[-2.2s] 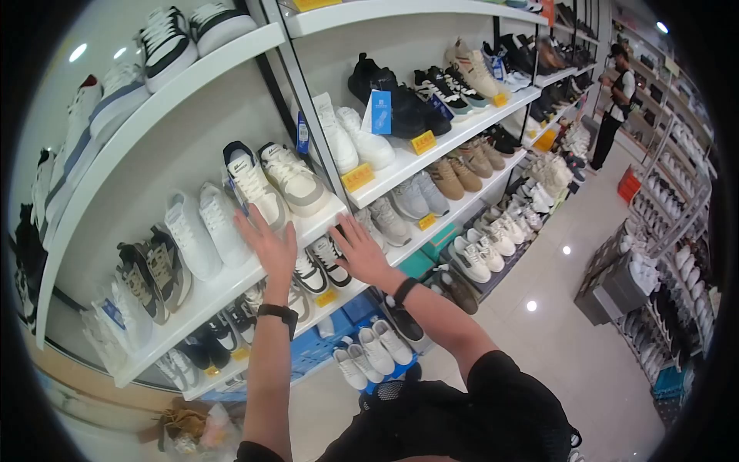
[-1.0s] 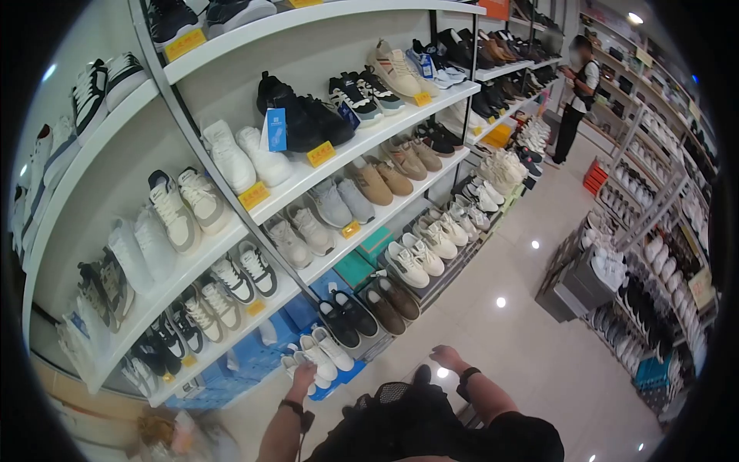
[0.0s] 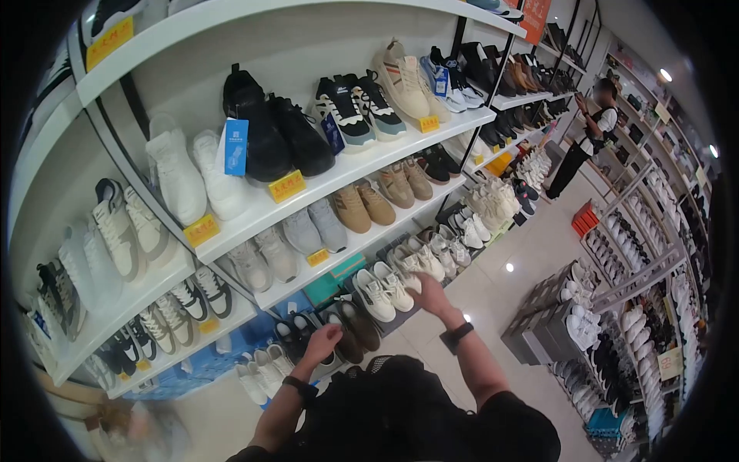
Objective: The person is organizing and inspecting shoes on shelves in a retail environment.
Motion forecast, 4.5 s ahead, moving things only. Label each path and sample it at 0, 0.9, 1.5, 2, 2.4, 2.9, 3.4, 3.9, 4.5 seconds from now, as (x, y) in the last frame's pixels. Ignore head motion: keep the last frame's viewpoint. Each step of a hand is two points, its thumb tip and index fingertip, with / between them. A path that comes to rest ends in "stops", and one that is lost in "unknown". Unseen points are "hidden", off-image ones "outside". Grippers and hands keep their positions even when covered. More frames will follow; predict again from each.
black sneaker with blue tag: (254, 127) (254, 127) (254, 127) (249, 120) (262, 112) (268, 112) (268, 120) stops
white sneaker: (219, 176) (219, 176) (219, 176) (219, 176) (219, 176) (219, 176) (219, 176) (218, 167) (246, 207)
left hand: (341, 331)/(338, 322) (376, 136)/(358, 114) (383, 136)/(362, 113) (280, 164)/(240, 148) (292, 152)/(247, 133) (302, 160)/(259, 138) (211, 231)/(204, 220) (221, 260)/(219, 252) (234, 231)/(211, 217)
right hand: (406, 286)/(410, 268) (385, 138)/(386, 114) (390, 133)/(393, 112) (306, 180)/(311, 136) (312, 172)/(312, 139) (319, 162)/(323, 132) (231, 214)/(232, 166) (230, 204)/(239, 159) (267, 256)/(276, 207)

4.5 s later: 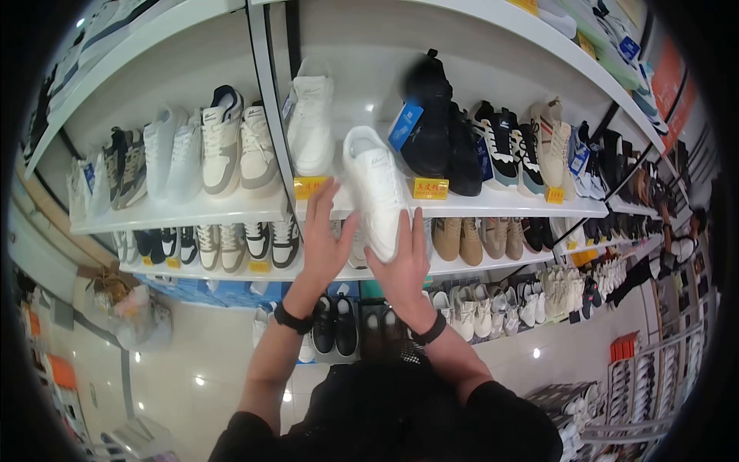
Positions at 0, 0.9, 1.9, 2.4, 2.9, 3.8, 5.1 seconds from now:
white sneaker: (376, 193) (420, 225) (390, 200) (363, 154) (360, 131) stops
white sneaker with blue tag: (311, 125) (311, 125) (311, 125) (311, 125) (311, 125) (311, 125) (373, 174)
left hand: (355, 210)/(340, 185) (449, 306)/(462, 294) (381, 195)/(367, 161) (338, 179)/(329, 149) (331, 179)/(328, 153) (333, 183)/(332, 153) (316, 226)/(304, 190)
right hand: (370, 247)/(405, 209) (386, 298)/(439, 242) (379, 255)/(396, 220) (352, 200)/(373, 166) (351, 168)/(370, 137) (325, 119)/(341, 81) (405, 185)/(419, 159)

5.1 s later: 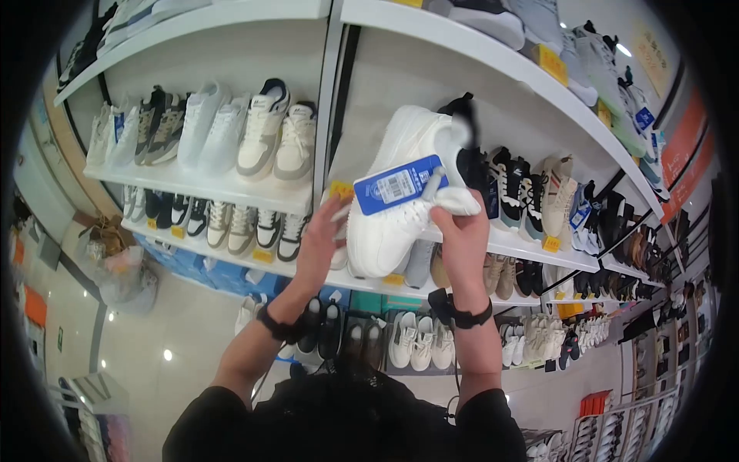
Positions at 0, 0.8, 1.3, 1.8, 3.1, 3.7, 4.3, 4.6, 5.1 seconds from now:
white sneaker with blue tag: (402, 191) (321, 257) (336, 267) (347, 277) (385, 251) (407, 257) (393, 256) (383, 259) (390, 172)
left hand: (344, 224)/(337, 191) (300, 336)/(305, 289) (307, 346)/(312, 299) (314, 355)/(315, 309) (348, 333)/(357, 293) (374, 323)/(329, 246) (360, 307)/(341, 265) (370, 316)/(336, 261) (380, 223)/(360, 177)
right hand: (428, 205)/(444, 186) (344, 317)/(326, 302) (351, 315)/(332, 301) (356, 323)/(358, 302) (388, 314)/(387, 292) (418, 301)/(422, 278) (403, 297)/(403, 272) (397, 292)/(398, 267) (371, 205)/(426, 156)

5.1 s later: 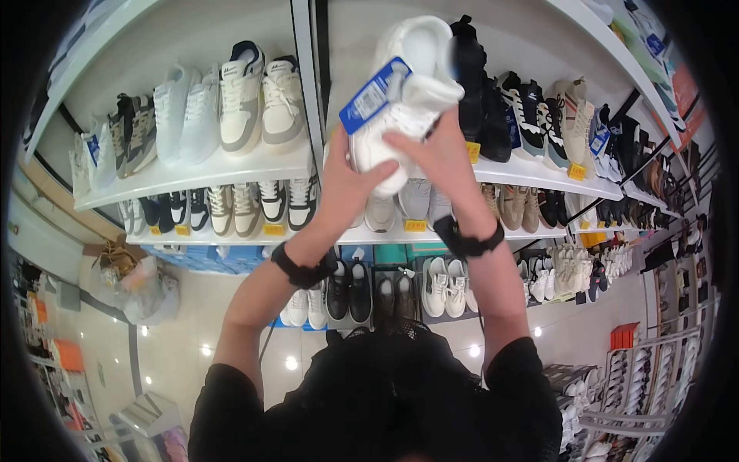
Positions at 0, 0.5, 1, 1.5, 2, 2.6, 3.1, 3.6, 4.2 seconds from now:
black sneaker with blue tag: (468, 75) (468, 75) (468, 75) (468, 75) (468, 75) (468, 75) (468, 75) (475, 82) (535, 114)
white sneaker with blue tag: (398, 106) (361, 56) (356, 72) stops
left hand: (398, 168)/(364, 118) (375, 112)/(336, 80) (371, 132)/(335, 94) (366, 120)/(335, 88) (372, 119)/(338, 90) (384, 138)/(371, 103) (382, 139)/(378, 105) (394, 215)/(386, 189) (455, 222)/(433, 185)
right hand: (384, 148)/(439, 83) (356, 38)/(393, 14) (344, 65)/(383, 37) (389, 126)/(411, 98) (389, 126)/(409, 103) (395, 142)/(402, 119) (429, 117)/(439, 91) (467, 65)/(470, 44) (535, 102)/(552, 97)

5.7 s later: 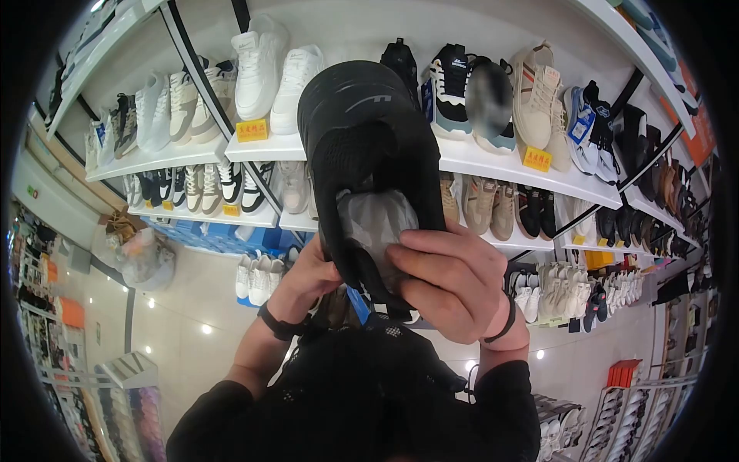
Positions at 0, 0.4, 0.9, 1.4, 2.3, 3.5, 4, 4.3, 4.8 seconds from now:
black sneaker with blue tag: (369, 179) (358, 176) (415, 186) (462, 179) (436, 194) (434, 191) (428, 187) (330, 193) (334, 57)
left hand: (343, 258)/(359, 212) (339, 268)/(348, 199) (371, 248)/(372, 213) (413, 296)/(386, 219) (351, 228)/(351, 236) (395, 280)/(371, 238) (391, 288)/(355, 216) (370, 276)/(350, 224) (353, 78)/(310, 50)
right hand: (402, 286)/(411, 279) (372, 278)/(424, 220) (399, 261)/(410, 217) (411, 250)/(468, 205) (408, 251)/(447, 202) (407, 262)/(446, 215) (394, 262)/(441, 214) (346, 282)/(374, 225) (359, 240)/(380, 190)

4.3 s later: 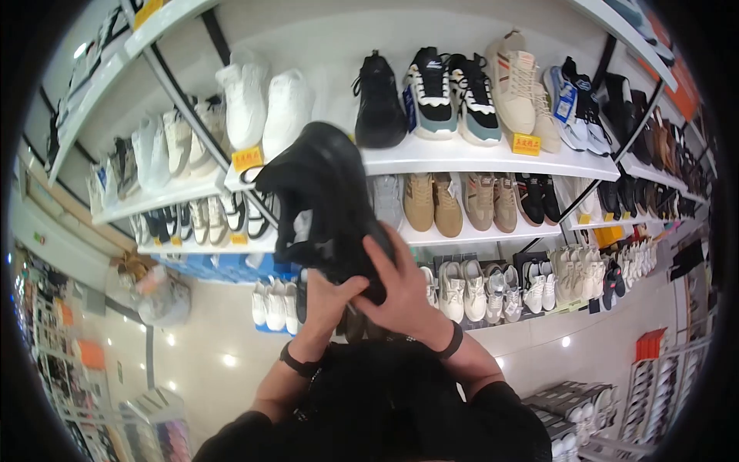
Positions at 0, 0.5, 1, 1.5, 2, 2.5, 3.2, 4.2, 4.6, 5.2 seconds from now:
black sneaker with blue tag: (326, 208) (310, 80) (330, 66) (328, 70) stops
left hand: (374, 282)/(349, 235) (332, 96)/(289, 76) (349, 76)/(305, 59) (345, 76)/(303, 69) (344, 76)/(306, 67) (342, 77)/(299, 76) (347, 118)/(301, 93) (333, 124)/(306, 103) (335, 124)/(304, 102) (353, 130)/(328, 93)
right hand: (351, 290)/(369, 231) (360, 249)/(373, 198) (382, 244)/(394, 203) (364, 236)/(370, 201) (368, 244)/(375, 210) (363, 201)/(367, 167) (337, 182)/(345, 152) (366, 149)/(370, 112) (368, 149)/(372, 113) (362, 147)/(372, 116)

